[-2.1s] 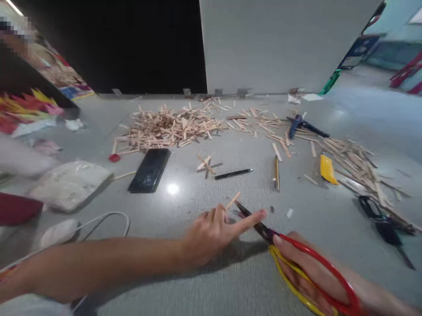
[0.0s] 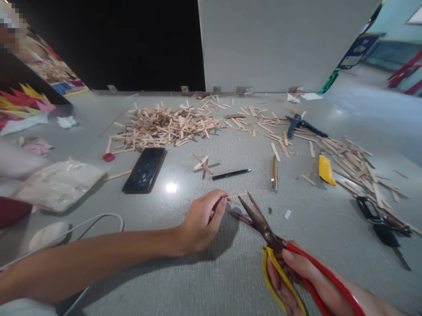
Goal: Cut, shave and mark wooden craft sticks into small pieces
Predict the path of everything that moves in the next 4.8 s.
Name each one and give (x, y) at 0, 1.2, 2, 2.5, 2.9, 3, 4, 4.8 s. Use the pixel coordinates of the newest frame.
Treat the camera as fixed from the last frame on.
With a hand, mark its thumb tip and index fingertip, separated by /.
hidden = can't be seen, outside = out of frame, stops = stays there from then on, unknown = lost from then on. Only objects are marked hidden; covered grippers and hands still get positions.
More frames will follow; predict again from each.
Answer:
scissors with red and yellow handles: (282, 255) (283, 267) (289, 262) (292, 259) (297, 226) (298, 222) (323, 188) (324, 190)
wooden craft stick: (236, 195) (231, 194) (232, 196) (231, 192) (229, 188) (228, 188) (228, 189) (222, 186)
left hand: (226, 198)/(230, 205) (229, 213)/(236, 189) (230, 216)/(239, 188) (228, 207)/(234, 190) (228, 203)/(231, 192) (228, 203)/(231, 192) (228, 201)/(232, 196) (225, 196)/(226, 191)
right hand: (272, 242)/(273, 288) (279, 253)/(278, 309) unknown

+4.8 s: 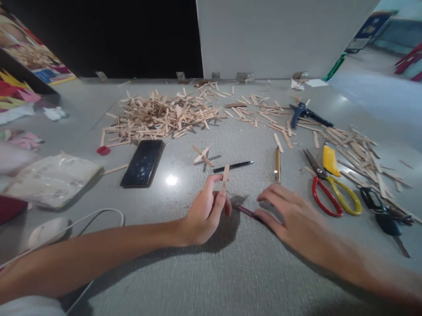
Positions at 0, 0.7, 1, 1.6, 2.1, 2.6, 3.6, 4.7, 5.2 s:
wooden craft stick: (225, 179) (226, 180) (235, 195) (237, 199) (246, 190) (252, 192) (253, 195) (254, 202) (255, 201)
maroon craft knife: (258, 218) (265, 197) (283, 196) stops
gold craft knife: (278, 165) (278, 165) (278, 165) (278, 162) (300, 206) hidden hidden (306, 232) (299, 221)
left hand: (228, 189)/(229, 183) (231, 192)/(229, 190) (235, 197)/(232, 202) (232, 198)/(235, 200) (235, 189)/(241, 196) (240, 199)/(248, 205) (240, 203)/(234, 210) (247, 206)/(238, 214) (248, 200)/(242, 221)
right hand: (258, 205)/(257, 210) (265, 197)/(250, 187) (280, 196)/(283, 203) (286, 169)/(278, 168) (287, 205)/(278, 207) (289, 230)/(274, 206) (289, 236)/(290, 212) (287, 223)/(261, 210) (282, 217)/(260, 208)

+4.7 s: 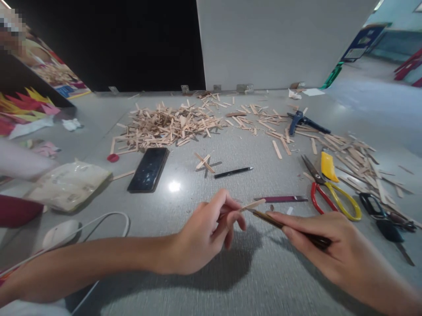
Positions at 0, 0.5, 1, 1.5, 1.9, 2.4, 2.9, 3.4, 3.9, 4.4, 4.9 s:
wooden craft stick: (251, 205) (253, 205) (253, 202) (250, 197) (249, 196) (247, 198) (245, 202) (247, 208) (245, 198) (245, 200) (258, 213)
gold craft knife: (288, 227) (285, 220) (279, 216) (276, 217) (275, 216) (275, 222) (276, 224) (266, 231) (268, 221) (272, 221) (274, 225)
left hand: (244, 209)/(237, 217) (245, 204)/(240, 225) (249, 202)/(241, 222) (246, 197)/(241, 218) (246, 196)/(241, 216) (239, 202)/(240, 221) (237, 207)/(234, 231) (240, 210)/(236, 236) (235, 204)/(234, 224) (236, 207)/(238, 223) (247, 211)/(242, 232)
right hand: (283, 226)/(258, 214) (278, 220)/(258, 212) (271, 216)/(253, 212) (269, 212)/(251, 213) (265, 215)/(250, 212) (274, 223)/(254, 209) (271, 229)/(250, 214) (274, 233)/(248, 214) (280, 235)/(254, 210) (278, 225)/(268, 233) (270, 222)/(282, 247)

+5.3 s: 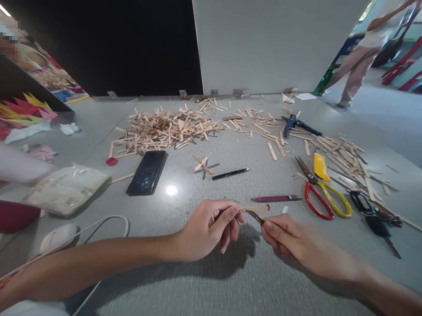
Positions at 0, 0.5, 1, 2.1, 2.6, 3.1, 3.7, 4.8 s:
wooden craft stick: (253, 210) (250, 204) (249, 203) (235, 187) (235, 185) (233, 185) (234, 184) (236, 189)
gold craft knife: (263, 224) (259, 222) (263, 214) (243, 195) (246, 193) (241, 194) (245, 191) (247, 196)
left hand: (246, 204)/(240, 226) (244, 203)/(241, 224) (241, 207)/(234, 231) (233, 189)/(229, 206) (234, 191)/(230, 208) (234, 191)/(230, 208) (234, 189)/(233, 200) (233, 201)/(228, 215)
right hand: (255, 219)/(273, 247) (252, 217)/(267, 244) (260, 212)/(260, 226) (231, 192)/(243, 207) (242, 194)/(241, 206) (231, 191)/(241, 206) (239, 190)/(243, 204) (254, 201)/(244, 208)

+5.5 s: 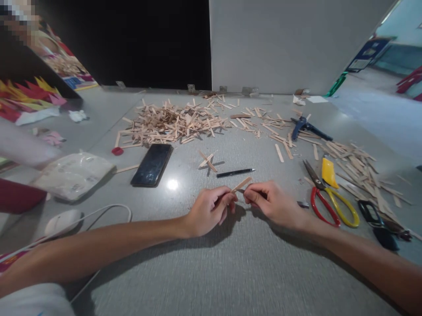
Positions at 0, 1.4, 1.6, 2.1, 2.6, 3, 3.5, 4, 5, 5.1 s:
gold craft knife: (249, 194) (248, 191) (250, 191) (251, 194) (246, 200) (265, 177) (251, 191) stops
left hand: (238, 192)/(234, 207) (240, 190)/(237, 204) (240, 191)/(237, 203) (242, 194)/(236, 209) (241, 193)/(235, 209) (239, 188)/(236, 201) (238, 189)/(240, 178) (235, 196)/(240, 181) stops
right hand: (240, 193)/(252, 208) (242, 190)/(248, 206) (248, 191)/(244, 201) (260, 199)/(249, 204) (235, 193)/(247, 212) (259, 174)/(258, 190) (250, 191)/(241, 198) (259, 202)/(246, 205) (246, 194)/(255, 210) (244, 194)/(251, 209)

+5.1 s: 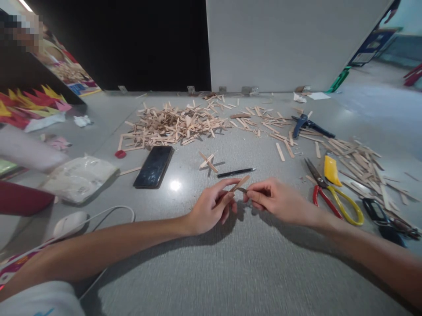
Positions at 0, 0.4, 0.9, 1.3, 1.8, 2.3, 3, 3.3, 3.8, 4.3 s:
wooden craft stick: (239, 184) (237, 181) (236, 182) (235, 180) (238, 183) (240, 179) (241, 181) (241, 182) (243, 187) (247, 189)
left hand: (241, 192)/(244, 183) (241, 192)/(245, 186) (243, 195)/(243, 175) (243, 193)/(244, 175) (244, 196)/(248, 182) (244, 194)/(245, 195) (240, 192)/(239, 201) (240, 192)/(240, 200) (231, 210)/(240, 204) (240, 199)/(238, 210)
right hand: (244, 194)/(251, 209) (243, 192)/(242, 205) (237, 197)/(245, 208) (237, 193)/(244, 206) (248, 193)/(239, 195) (250, 189)/(241, 192) (253, 192)/(247, 197) (257, 193)/(247, 199) (269, 204)/(253, 206) (269, 204)/(256, 212)

